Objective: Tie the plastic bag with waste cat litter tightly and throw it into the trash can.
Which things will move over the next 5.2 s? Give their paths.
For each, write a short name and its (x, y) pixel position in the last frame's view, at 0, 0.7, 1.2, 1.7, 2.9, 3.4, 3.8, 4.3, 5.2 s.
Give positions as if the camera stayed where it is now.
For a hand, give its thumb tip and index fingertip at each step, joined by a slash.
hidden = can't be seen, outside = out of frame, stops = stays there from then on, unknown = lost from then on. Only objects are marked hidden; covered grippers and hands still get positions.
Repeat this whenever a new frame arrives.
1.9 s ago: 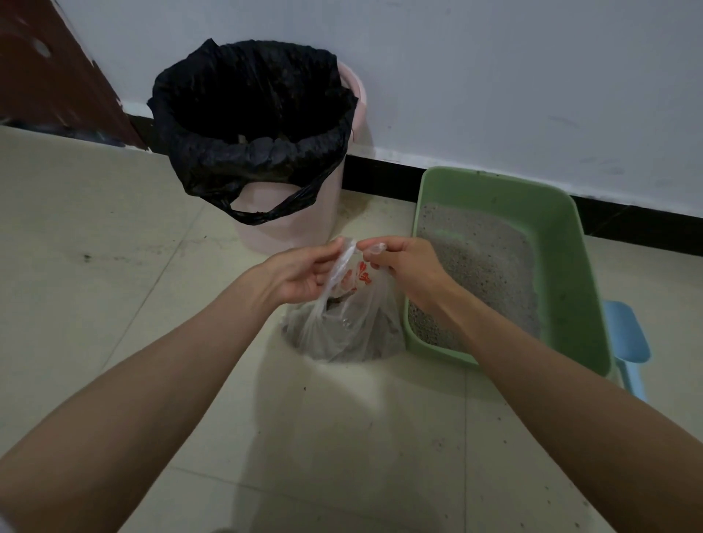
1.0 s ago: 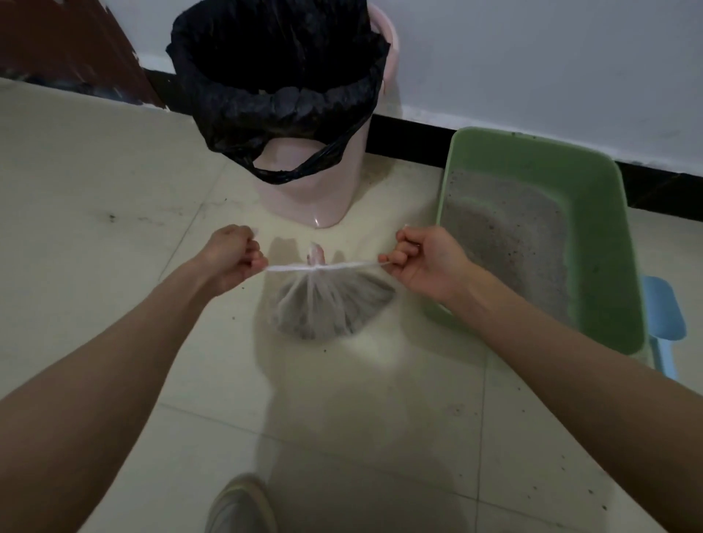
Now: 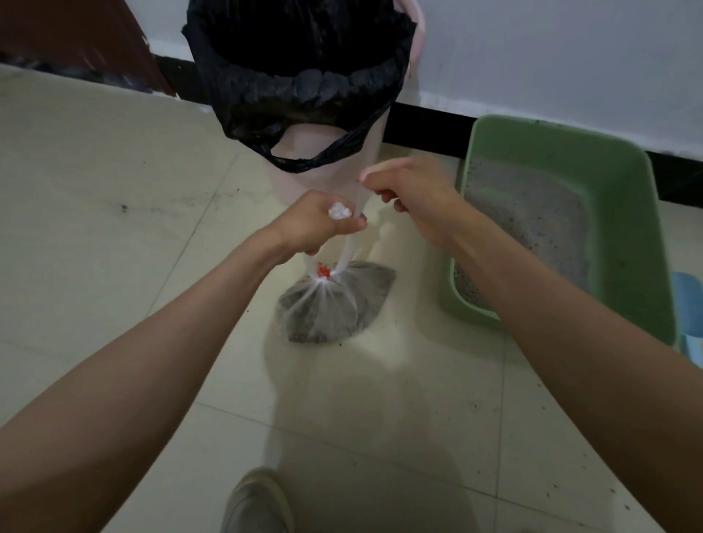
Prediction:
clear plastic bag of waste litter: (333, 302) (315, 311) (325, 304) (342, 308) (334, 306) (331, 310) (333, 306) (334, 305) (364, 307)
left hand: (367, 219)/(363, 225) (307, 203)/(312, 196) (294, 229)/(291, 232) (312, 307)/(316, 316) (338, 269)/(340, 268) (340, 262)/(340, 266) (331, 243)/(332, 250) (327, 265)/(328, 268) (365, 264)/(357, 267)
right hand: (364, 182)/(358, 179) (315, 259)/(330, 261) (337, 252)/(330, 261) (341, 269)/(339, 273) (349, 262)/(353, 259) (339, 265)/(343, 266) (352, 251)/(340, 263) (355, 267)/(354, 293) (386, 192)/(382, 223)

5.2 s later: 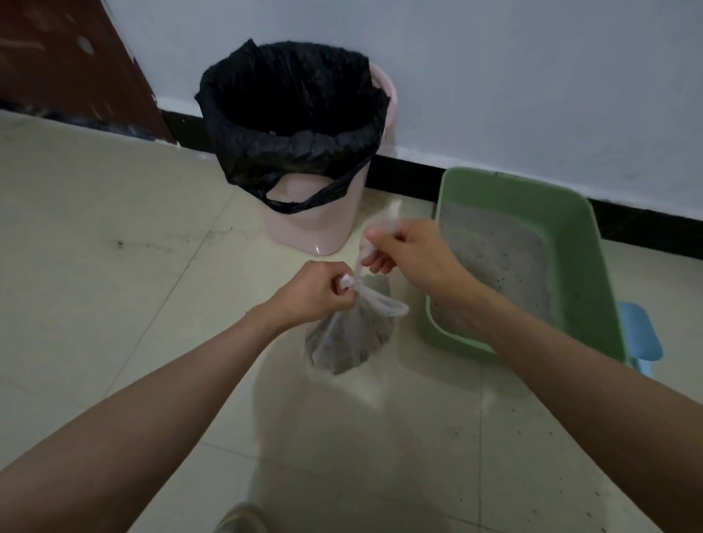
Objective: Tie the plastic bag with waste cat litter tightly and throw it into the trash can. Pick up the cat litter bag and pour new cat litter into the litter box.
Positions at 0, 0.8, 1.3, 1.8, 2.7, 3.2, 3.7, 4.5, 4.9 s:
clear plastic bag of waste litter: (348, 330) (284, 40) (308, 115) (315, 127) stops
left hand: (350, 293)/(343, 296) outside (277, 43)/(279, 53) (318, 33)/(310, 19) unknown
right hand: (367, 230)/(364, 256) (350, 146)/(348, 115) (351, 163)/(343, 123) (350, 156)/(344, 122) unknown

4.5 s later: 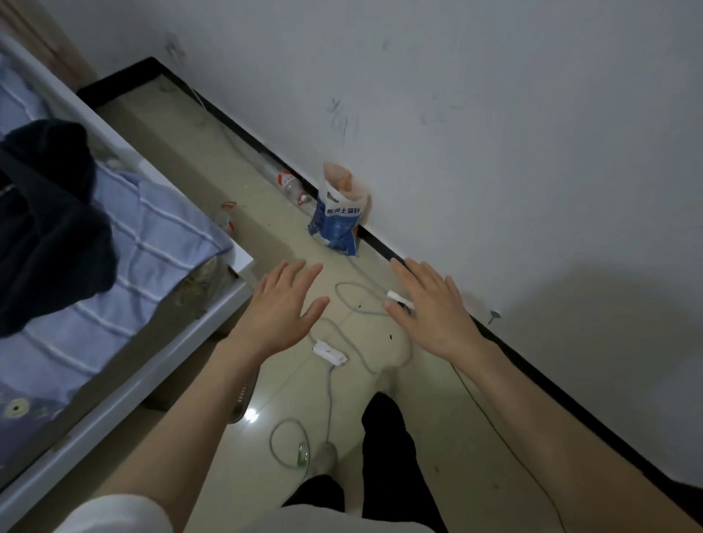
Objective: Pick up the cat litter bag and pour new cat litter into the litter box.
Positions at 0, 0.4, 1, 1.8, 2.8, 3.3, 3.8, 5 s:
blue and orange cat litter bag: (338, 212) (338, 212) (340, 217) (346, 243) (442, 340) outside outside outside
left hand: (325, 296)/(317, 260) (360, 199)/(351, 180) (327, 189)/(332, 189) (313, 193)/(315, 190) (491, 268)/(489, 270) outside outside unknown
right hand: (386, 297)/(393, 255) (396, 192)/(395, 169) (352, 177)/(350, 180) (348, 174)/(347, 177) (556, 335)/(531, 341) outside outside unknown

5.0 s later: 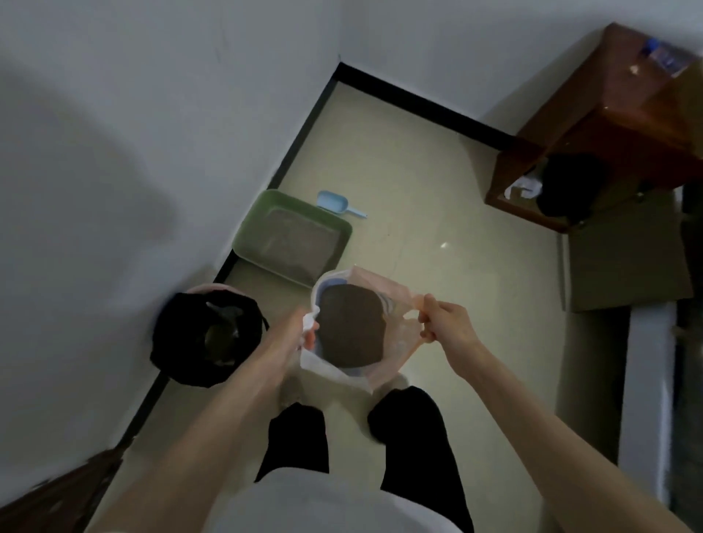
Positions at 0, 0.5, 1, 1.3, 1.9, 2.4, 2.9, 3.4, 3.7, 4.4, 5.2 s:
blue and orange cat litter bag: (358, 327) (396, 245) (386, 265) (380, 268) (384, 284) (388, 282) (384, 278) (384, 277) (391, 268) (379, 264) (364, 270)
left hand: (305, 313)/(312, 331) (353, 253)/(365, 258) (355, 272)/(362, 275) (341, 259)/(345, 260) (370, 268)/(370, 266) (378, 259)/(379, 268) (373, 258)/(379, 262) (372, 264)/(382, 271) (368, 252)/(366, 252) (403, 250)/(373, 226) (347, 257)/(347, 263)
right hand: (428, 297)/(417, 321) (418, 214)/(426, 231) (398, 232)/(404, 246) (381, 223)/(389, 233) (369, 250)/(369, 257) (383, 237)/(374, 255) (384, 294)/(382, 271) (392, 269)/(389, 272) (394, 244)/(400, 253) (381, 239)/(389, 249) (377, 257)/(374, 248)

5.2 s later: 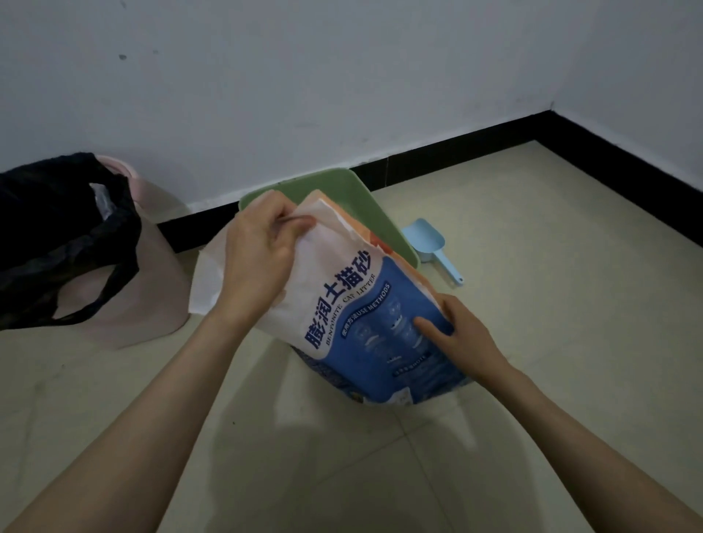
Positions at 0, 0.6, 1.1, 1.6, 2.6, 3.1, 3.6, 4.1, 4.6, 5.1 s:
blue and orange cat litter bag: (351, 306) (337, 309) (325, 310) (336, 305) (370, 312) (368, 311) (373, 318) (376, 316) (377, 302) (413, 245)
left hand: (309, 213)/(300, 228) (289, 215)/(288, 227) (257, 222)/(251, 234) (298, 184)/(284, 200) (385, 323)/(418, 286) (396, 295)/(407, 305) (333, 232)/(272, 177) (379, 255)/(371, 239) (352, 209)/(354, 210) (339, 140)/(346, 145)
right hand: (410, 319)/(421, 304) (417, 321)/(418, 322) (426, 321)/(431, 338) (433, 340)/(440, 368) (441, 327)/(447, 352) (450, 377)/(478, 356) (467, 371)/(473, 369) (469, 370)/(472, 368) (467, 333)/(486, 378) (508, 198)/(496, 229)

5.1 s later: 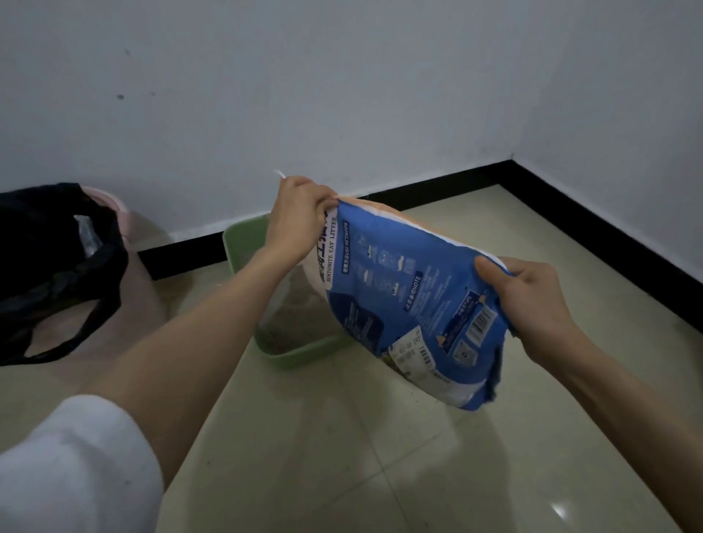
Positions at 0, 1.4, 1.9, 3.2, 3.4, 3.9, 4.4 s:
blue and orange cat litter bag: (395, 291) (398, 330) (396, 367) (404, 364) (419, 367) (467, 374) (523, 390)
left hand: (330, 193)/(335, 196) (377, 236)/(374, 241) (376, 275)/(372, 281) (392, 252)/(395, 248) (328, 260)/(335, 239) (381, 263)/(378, 260) (475, 300)/(459, 302)
right hand: (477, 256)/(467, 283) (482, 355)/(493, 390) (381, 304)/(393, 312) (414, 294)/(428, 316) (442, 306)/(455, 331) (545, 340)/(537, 344) (635, 334)/(616, 340)

